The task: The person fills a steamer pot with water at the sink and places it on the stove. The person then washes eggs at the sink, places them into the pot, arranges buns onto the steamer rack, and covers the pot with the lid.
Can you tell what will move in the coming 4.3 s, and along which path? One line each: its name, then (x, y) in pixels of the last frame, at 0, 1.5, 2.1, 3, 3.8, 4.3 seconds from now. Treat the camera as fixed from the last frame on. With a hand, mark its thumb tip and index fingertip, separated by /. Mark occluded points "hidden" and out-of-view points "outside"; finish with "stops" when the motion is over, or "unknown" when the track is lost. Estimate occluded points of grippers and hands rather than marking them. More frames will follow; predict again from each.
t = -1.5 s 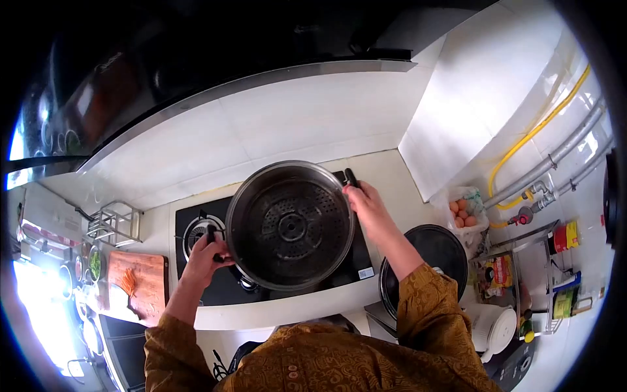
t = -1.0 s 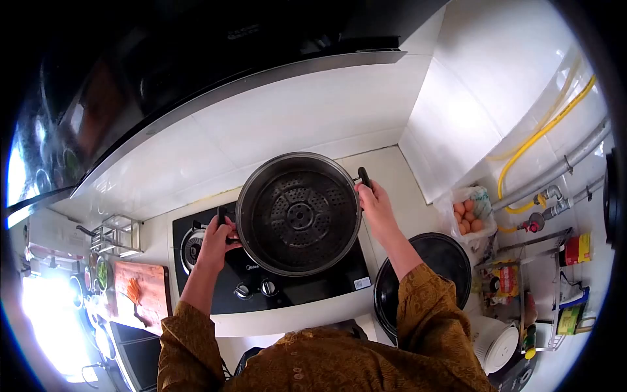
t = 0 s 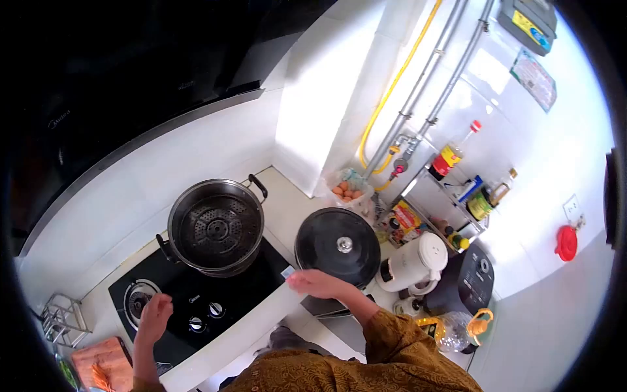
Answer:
left hand: (169, 306)/(168, 303) (219, 355)/(214, 354) (233, 350)/(225, 347) (236, 365)/(230, 358) (244, 332)/(233, 325) (277, 207)/(294, 208)
right hand: (291, 283)/(289, 283) (349, 193)/(351, 193) (343, 191)/(340, 194) (330, 193)/(328, 194) (337, 196)/(338, 188) (325, 191)/(318, 171)

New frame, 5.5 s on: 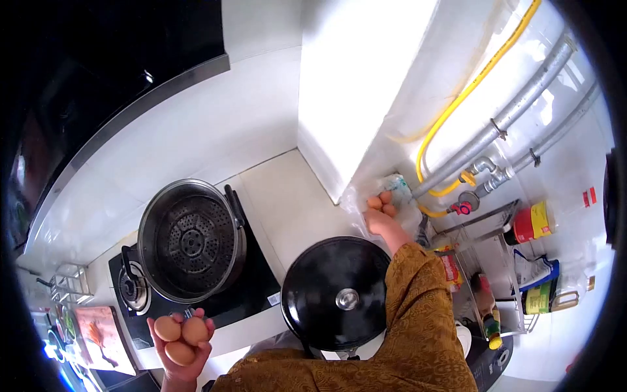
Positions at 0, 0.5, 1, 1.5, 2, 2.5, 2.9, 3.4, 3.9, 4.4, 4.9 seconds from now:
brown egg: (168, 328) (134, 359) hidden hidden hidden hidden hidden hidden hidden hidden hidden
brown egg: (194, 331) (154, 358) hidden hidden hidden hidden hidden hidden hidden hidden hidden
brown egg: (179, 353) (153, 379) hidden hidden hidden hidden hidden hidden hidden hidden hidden
brown egg: hidden (385, 203) (200, 384) outside outside hidden hidden hidden hidden hidden hidden
left hand: (148, 317)/(178, 319) (120, 353)/(135, 352) unknown
right hand: (366, 222)/(364, 223) (382, 211)/(384, 202) outside/(188, 365) (109, 391)/outside outside unknown

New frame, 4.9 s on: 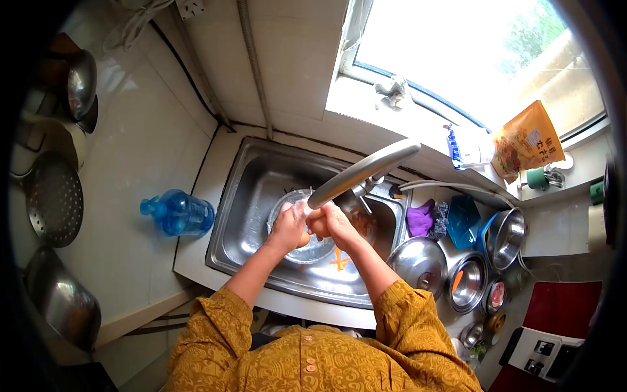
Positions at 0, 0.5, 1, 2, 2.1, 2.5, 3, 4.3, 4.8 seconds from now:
brown egg: hidden hidden (285, 215) (300, 217) (304, 217) hidden hidden hidden (293, 192)
brown egg: hidden hidden (295, 228) hidden hidden hidden (344, 204) hidden hidden
brown egg: (302, 236) (300, 237) (284, 239) (295, 239) (299, 237) (295, 237) (305, 221) (321, 223) (311, 208)
brown egg: hidden hidden (319, 212) (327, 209) (329, 211) (336, 217) (344, 225) hidden hidden
left hand: (305, 205)/(311, 208) (300, 203)/(310, 206) (273, 200)/(294, 214) (286, 199)/(311, 213) (293, 197)/(313, 214) (299, 201)/(311, 207) (306, 193)/(315, 191) (328, 191)/(331, 194) (310, 189)/(293, 183)
right hand: (321, 199)/(307, 213) (316, 205)/(307, 214) (329, 200)/(318, 194) (330, 187)/(318, 194) (316, 194)/(312, 197) (310, 205)/(306, 203) (345, 206)/(344, 192) (327, 197)/(324, 201) (322, 190)/(323, 194)

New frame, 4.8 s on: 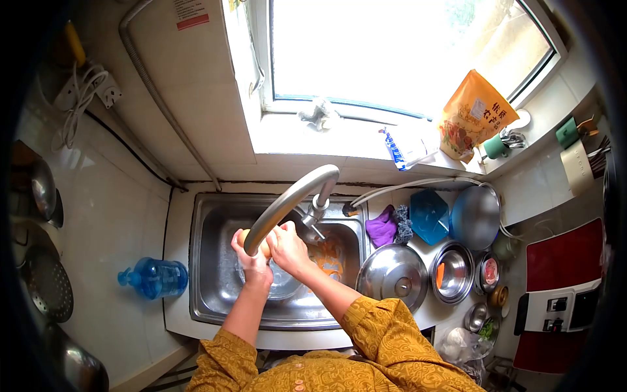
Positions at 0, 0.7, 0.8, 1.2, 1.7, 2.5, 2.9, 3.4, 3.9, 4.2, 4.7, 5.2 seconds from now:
brown egg: (244, 238) (246, 230) (244, 232) (236, 238) (224, 255) (222, 245) (236, 268) (241, 266) (247, 263) (242, 261) (235, 259) (254, 257)
brown egg: hidden hidden hidden (279, 241) (250, 237) hidden hidden hidden (271, 259) (288, 229) (278, 239) (269, 249)
brown egg: (265, 249) (262, 245) (259, 248) (246, 251) (227, 270) (229, 262) (241, 287) (253, 254) (251, 282) (263, 262) (249, 278) (262, 277)
brown egg: hidden hidden hidden (286, 257) (264, 256) (267, 253) (272, 274) (287, 250) (282, 275) (290, 250) hidden hidden
left hand: (257, 233)/(243, 229) (262, 235)/(246, 221) (261, 237)/(246, 223) (222, 232)/(242, 234) (218, 256)/(217, 243) (210, 242)/(219, 234) (221, 261)/(239, 261) (238, 227)/(252, 225) (238, 257)/(254, 258) (249, 237)/(265, 234) (222, 261)/(245, 243) (236, 254)/(260, 241)
right hand: (265, 232)/(269, 234) (267, 239)/(264, 252) (268, 239)/(274, 268) (278, 236)/(274, 230) (258, 229)/(246, 227) (261, 233)/(258, 226) (265, 243)/(255, 252) (283, 232)/(278, 221) (276, 245)/(263, 250) (293, 222)/(284, 218) (245, 256)/(246, 242) (276, 257)/(275, 239)

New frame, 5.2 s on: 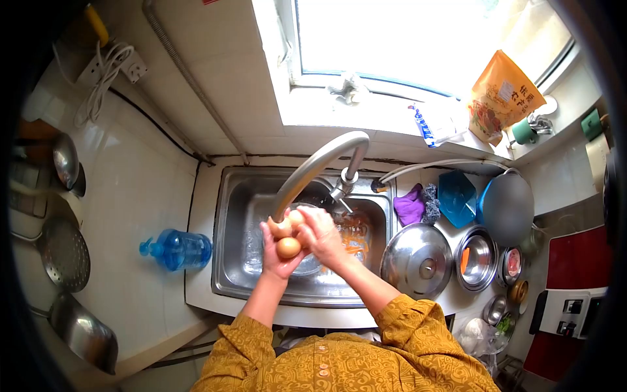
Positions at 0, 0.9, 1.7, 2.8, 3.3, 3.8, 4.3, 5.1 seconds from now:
brown egg: (279, 227) (270, 243) hidden hidden outside hidden hidden hidden
brown egg: (295, 220) (311, 235) hidden hidden hidden hidden hidden hidden
brown egg: (287, 248) (282, 263) hidden hidden outside hidden hidden hidden
metal faucet lever: (346, 206) (353, 202) (384, 228) hidden hidden hidden hidden hidden
left hand: (261, 224)/(287, 212) (252, 244)/(276, 230) (331, 262)/(353, 259) outside outside unknown
right hand: (302, 227)/(302, 209) (362, 199)/(357, 208) (326, 272)/(323, 259) outside outside unknown

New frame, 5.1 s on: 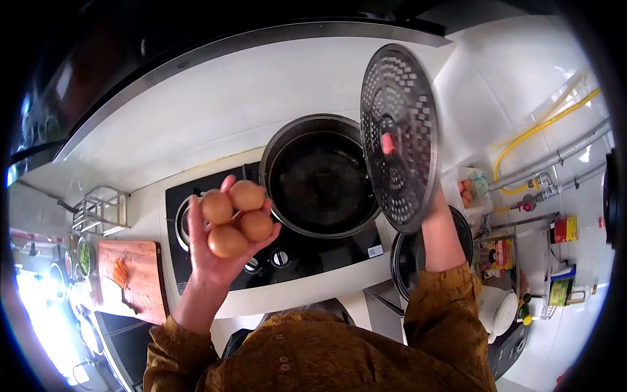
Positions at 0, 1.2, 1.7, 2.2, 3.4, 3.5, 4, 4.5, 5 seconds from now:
perforated steamer rack: (397, 140) (455, 180) (451, 176) (353, 162) (321, 169) (318, 172) (305, 197) hidden hidden
brown egg: (217, 207) (344, 184) hidden hidden hidden hidden hidden hidden hidden
brown egg: (247, 196) (387, 177) (387, 175) hidden hidden hidden hidden hidden hidden
brown egg: (227, 241) (336, 198) hidden hidden hidden hidden hidden hidden hidden
brown egg: (256, 225) (346, 204) (347, 206) hidden hidden hidden hidden hidden hidden
left hand: (193, 194)/(231, 178) (349, 177)/(352, 185) (332, 186)/(325, 173) (308, 221)/(312, 208) (197, 311)/(195, 303) (197, 314)/(194, 306) (166, 357)/(162, 358) outside/(158, 391) (124, 374)/(111, 368)
right hand: (408, 135)/(395, 125) (455, 187)/(445, 167) (448, 183)/(436, 163) (356, 152)/(369, 147) (315, 188)/(319, 176) (317, 190)/(318, 178) (330, 191)/(326, 178) (214, 335)/(207, 328) (134, 329)/(128, 317)

